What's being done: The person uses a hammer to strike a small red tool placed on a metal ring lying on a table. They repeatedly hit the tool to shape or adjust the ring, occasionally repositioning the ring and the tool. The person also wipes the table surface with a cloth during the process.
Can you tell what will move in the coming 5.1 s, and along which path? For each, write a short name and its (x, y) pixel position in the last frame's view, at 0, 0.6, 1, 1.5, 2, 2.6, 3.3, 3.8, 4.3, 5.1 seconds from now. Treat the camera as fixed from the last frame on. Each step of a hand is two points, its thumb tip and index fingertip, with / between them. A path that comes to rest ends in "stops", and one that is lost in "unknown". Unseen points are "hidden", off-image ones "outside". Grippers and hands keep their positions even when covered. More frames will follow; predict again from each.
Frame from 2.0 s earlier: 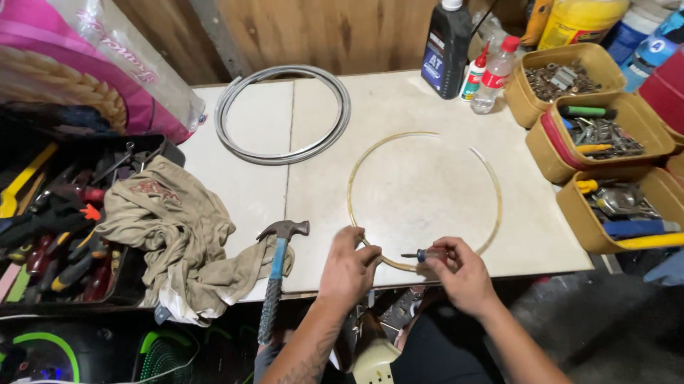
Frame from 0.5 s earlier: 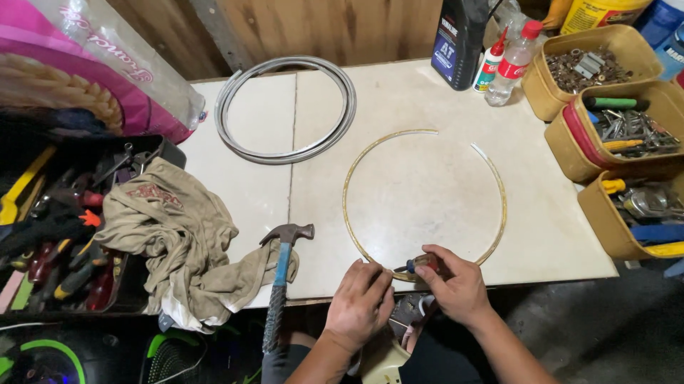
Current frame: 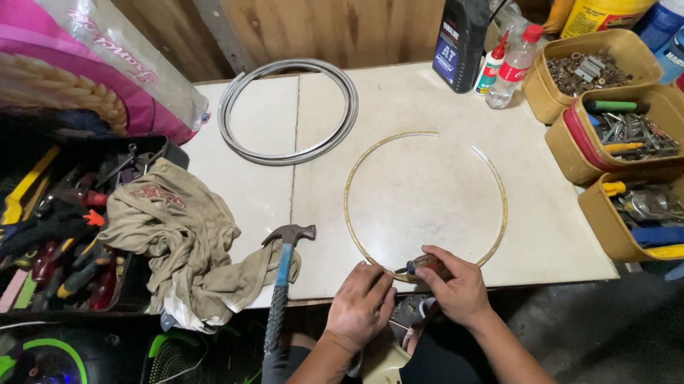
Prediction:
claw hammer with blue handle: (282, 277) (282, 277) (282, 277) (285, 275) (324, 280) (366, 290) (364, 288) (290, 265) (281, 267) (281, 267)
stubby screwdriver with red cap: (418, 266) (403, 267) (394, 265) (399, 263) (398, 265) (396, 269) (395, 268) (399, 259) (403, 252) (402, 246)
left hand: (395, 287)/(392, 273) (392, 286)/(391, 276) (386, 289)/(385, 272) (292, 295)/(277, 276) (327, 303)/(318, 273) (351, 332)/(359, 299) (341, 344)/(355, 303) (300, 287)/(293, 263) (380, 268)/(370, 248) (379, 269)/(370, 248)
right hand: (419, 272)/(423, 251) (397, 276)/(399, 249) (388, 272)/(385, 248) (393, 273)/(390, 244) (392, 277)/(393, 240) (387, 281)/(387, 262) (386, 281)/(388, 270) (390, 271)/(390, 249) (394, 254)/(395, 235) (398, 236)/(399, 228)

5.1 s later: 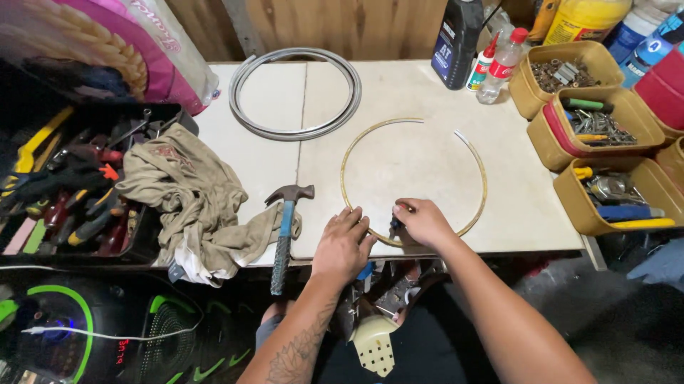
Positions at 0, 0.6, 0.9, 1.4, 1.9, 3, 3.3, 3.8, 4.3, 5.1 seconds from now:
stubby screwdriver with red cap: (398, 219) (402, 215) (424, 222) (402, 239) (397, 291) (423, 225) (416, 229) (415, 225) (412, 222) (410, 220)
left hand: (377, 237)/(369, 218) (377, 235)/(369, 218) (377, 237)/(372, 220) (377, 236)/(373, 225) (377, 237)/(375, 226) (393, 250)/(396, 249) (394, 248)/(397, 248) (394, 247)/(394, 242) stops
right hand: (395, 208)/(395, 203) (402, 209)/(398, 201) (418, 227)/(410, 217) (393, 240)/(390, 238) (384, 293)/(387, 285) (412, 234)/(425, 208) (404, 241)/(413, 215) (408, 236)/(409, 213) (406, 225)/(410, 213) (402, 226)/(404, 209)

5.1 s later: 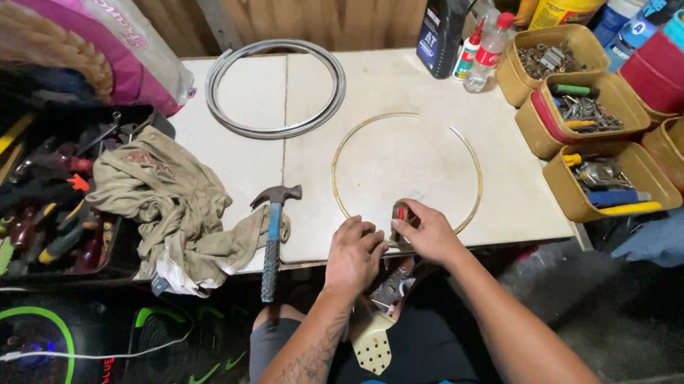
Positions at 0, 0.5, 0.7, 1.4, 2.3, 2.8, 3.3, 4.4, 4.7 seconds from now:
stubby screwdriver with red cap: (400, 218) (396, 217) (398, 216) (407, 214) (411, 219) (410, 225) stops
left hand: (388, 245)/(382, 235) (386, 245)/(382, 236) (386, 245)/(382, 237) (386, 245)/(381, 239) (386, 245)/(381, 240) (387, 244)/(380, 241) (388, 243)/(380, 240) (395, 246)/(396, 246) (395, 247)/(394, 241)
right hand: (392, 224)/(393, 206) (389, 216)/(393, 207) (391, 216)/(397, 208) (403, 216)/(409, 201) (408, 221)/(415, 200) (404, 232)/(409, 211) (401, 234)/(404, 212) (409, 227)/(416, 207) (404, 233)/(411, 210)

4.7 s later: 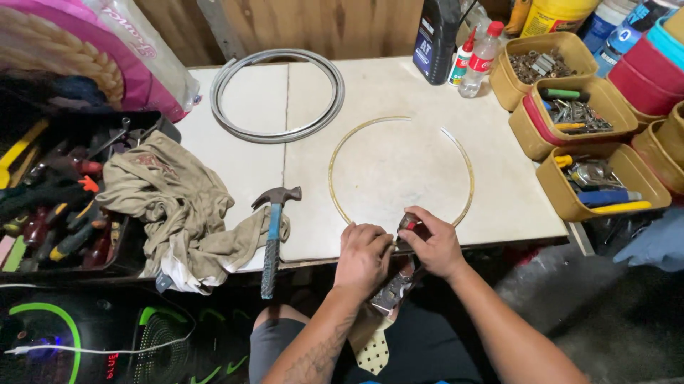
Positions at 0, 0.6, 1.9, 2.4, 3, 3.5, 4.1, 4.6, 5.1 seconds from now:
claw hammer with blue handle: (274, 235) (274, 235) (274, 235) (274, 235) (369, 241) (294, 225) (270, 235) stops
open brass-colored metal ring: (401, 180) (392, 181) (395, 182) (396, 182) (396, 182) (396, 182) (422, 177) stops
left hand: (391, 246)/(391, 240) (376, 244)/(372, 236) (375, 243)/(371, 233) (280, 245)/(268, 240) (365, 266)/(365, 236) (295, 254)/(291, 225) (378, 236)/(379, 218) stops
right hand: (401, 233)/(407, 210) (398, 228)/(400, 204) (389, 245)/(389, 223) (395, 247)/(395, 226) (398, 247)/(398, 233) (395, 237)/(395, 209) (400, 211)/(400, 210) (408, 203)/(407, 212) (399, 206)/(407, 203)

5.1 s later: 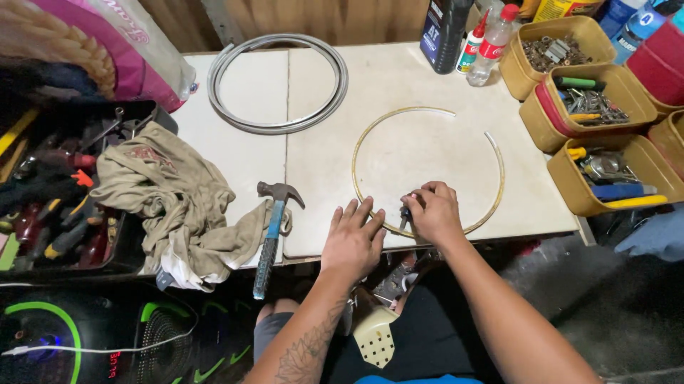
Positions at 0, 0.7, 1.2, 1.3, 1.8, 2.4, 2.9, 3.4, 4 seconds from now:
open brass-colored metal ring: (427, 173) (403, 181) stops
left hand: (384, 232)/(384, 213) (402, 256)/(398, 251) (404, 267)/(399, 268) (413, 279)/(408, 283) (368, 270)/(366, 258) (386, 252)/(382, 247) (385, 253)/(381, 248) (386, 247)/(385, 248) (378, 243)/(380, 239)

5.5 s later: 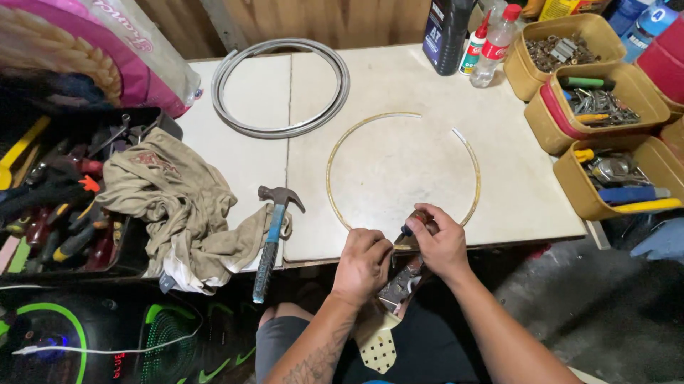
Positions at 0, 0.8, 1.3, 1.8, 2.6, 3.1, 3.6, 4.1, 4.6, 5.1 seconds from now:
stubby screwdriver with red cap: (413, 224) (415, 227) (410, 230) (402, 234) (403, 235) (405, 223) (397, 226) (396, 219) (400, 220) (418, 215)
open brass-colored metal ring: (403, 180) (404, 180) (404, 179) (407, 182) (414, 186) stops
left hand: (394, 248)/(392, 250) (395, 247)/(393, 249) (396, 247)/(393, 248) (392, 247)/(389, 244) (387, 248)/(387, 241) (386, 249)/(386, 243) (385, 246)/(384, 238) (385, 247)/(381, 236) (385, 248)/(382, 238) (386, 249)/(384, 241)
right hand: (410, 220)/(417, 208) (412, 225)/(418, 210) (406, 230)/(410, 213) (396, 237)/(396, 220) (395, 238)/(396, 217) (401, 221)/(404, 206) (390, 234)/(391, 212) (393, 221)/(393, 203) (395, 221)/(396, 205) (411, 215)/(418, 195)

